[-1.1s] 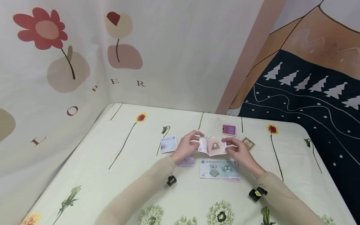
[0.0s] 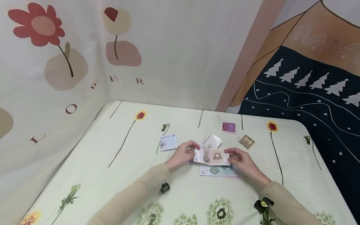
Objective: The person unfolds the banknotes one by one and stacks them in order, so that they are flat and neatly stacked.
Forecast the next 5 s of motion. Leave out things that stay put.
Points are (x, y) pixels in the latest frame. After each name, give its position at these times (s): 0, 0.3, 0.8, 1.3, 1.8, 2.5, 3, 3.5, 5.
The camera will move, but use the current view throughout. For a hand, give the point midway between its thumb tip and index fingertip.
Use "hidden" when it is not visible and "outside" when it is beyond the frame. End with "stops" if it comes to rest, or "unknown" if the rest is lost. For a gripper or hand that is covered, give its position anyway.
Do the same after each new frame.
pinkish-brown 20 banknote: (212, 156) (212, 157) (215, 159) (218, 162) (220, 162) (219, 163) (222, 166) (222, 166) (220, 168)
left hand: (192, 153) (193, 155) (194, 159) (197, 159) (200, 160) (199, 162) (200, 163) stops
right hand: (222, 156) (222, 156) (225, 158) (228, 160) (230, 160) (229, 161) (232, 164) (231, 166) (230, 166)

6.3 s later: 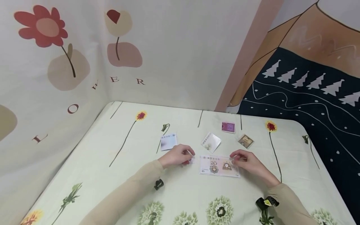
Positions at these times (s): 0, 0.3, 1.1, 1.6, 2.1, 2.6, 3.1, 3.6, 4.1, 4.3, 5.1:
light blue 10 banknote: (169, 142) (169, 142) (169, 142) (168, 143) (169, 143) (169, 143) (170, 143) (171, 139) (177, 139) (181, 140) (195, 143)
left hand: (188, 157) (179, 153) (152, 144) (156, 143) (156, 144) (157, 142) (159, 141) (160, 135) (164, 137) (168, 138) (184, 143)
right hand: (227, 159) (219, 155) (194, 153) (177, 146) (168, 142) (170, 144) (170, 144) (171, 140) (180, 141) (184, 141) (195, 143)

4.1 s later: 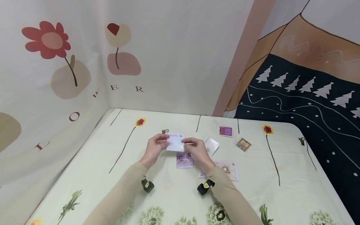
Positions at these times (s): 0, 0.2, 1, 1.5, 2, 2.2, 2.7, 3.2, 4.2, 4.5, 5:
light blue 10 banknote: (175, 142) (179, 143) (193, 146) (196, 149) (198, 149) (198, 149) (201, 151) (208, 154) (216, 160) (217, 164) (220, 167)
left hand: (163, 141) (167, 142) (183, 147) (192, 146) (191, 144) (189, 143) (188, 145) (189, 148) (195, 157) (197, 162) (199, 164)
right hand: (178, 145) (182, 145) (194, 146) (194, 147) (196, 148) (199, 148) (207, 151) (219, 151) (226, 158) (228, 161) (230, 165)

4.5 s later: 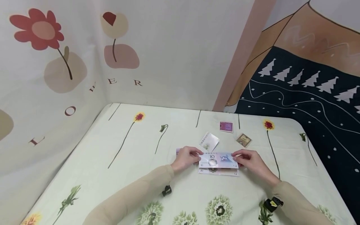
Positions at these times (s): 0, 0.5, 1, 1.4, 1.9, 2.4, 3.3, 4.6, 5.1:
left hand: (197, 158) (198, 161) (198, 162) (198, 162) (198, 163) (198, 164) (187, 157) (169, 152) (171, 152)
right hand: (229, 157) (230, 161) (229, 163) (227, 163) (227, 164) (228, 164) (225, 162) (190, 155) (186, 157)

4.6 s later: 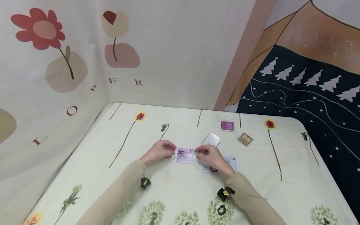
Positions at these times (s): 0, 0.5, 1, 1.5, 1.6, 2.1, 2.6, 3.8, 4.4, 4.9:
purple 5 banknote: (186, 156) (185, 157) (187, 159) (188, 157) (189, 156) (192, 151) (197, 151) (202, 145) (201, 149) (203, 149)
left hand: (170, 152) (172, 152) (175, 152) (176, 152) (177, 150) (178, 145) (183, 147) (191, 145) (190, 140) (197, 146)
right hand: (191, 155) (187, 157) (187, 157) (188, 156) (188, 155) (191, 149) (197, 149) stops

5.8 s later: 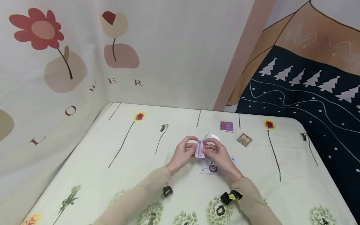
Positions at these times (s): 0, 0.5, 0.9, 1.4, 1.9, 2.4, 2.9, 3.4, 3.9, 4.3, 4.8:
purple 5 banknote: (200, 149) (203, 147) (206, 148) (209, 149) (212, 152) (214, 154) (218, 160) (220, 164) stops
left hand: (192, 143) (192, 142) (194, 146) (192, 147) (191, 148) (193, 152) (197, 158) (199, 163) stops
right hand: (198, 146) (205, 143) (208, 146) (218, 148) (222, 150) (224, 152) (228, 157) (230, 162) (229, 162) stops

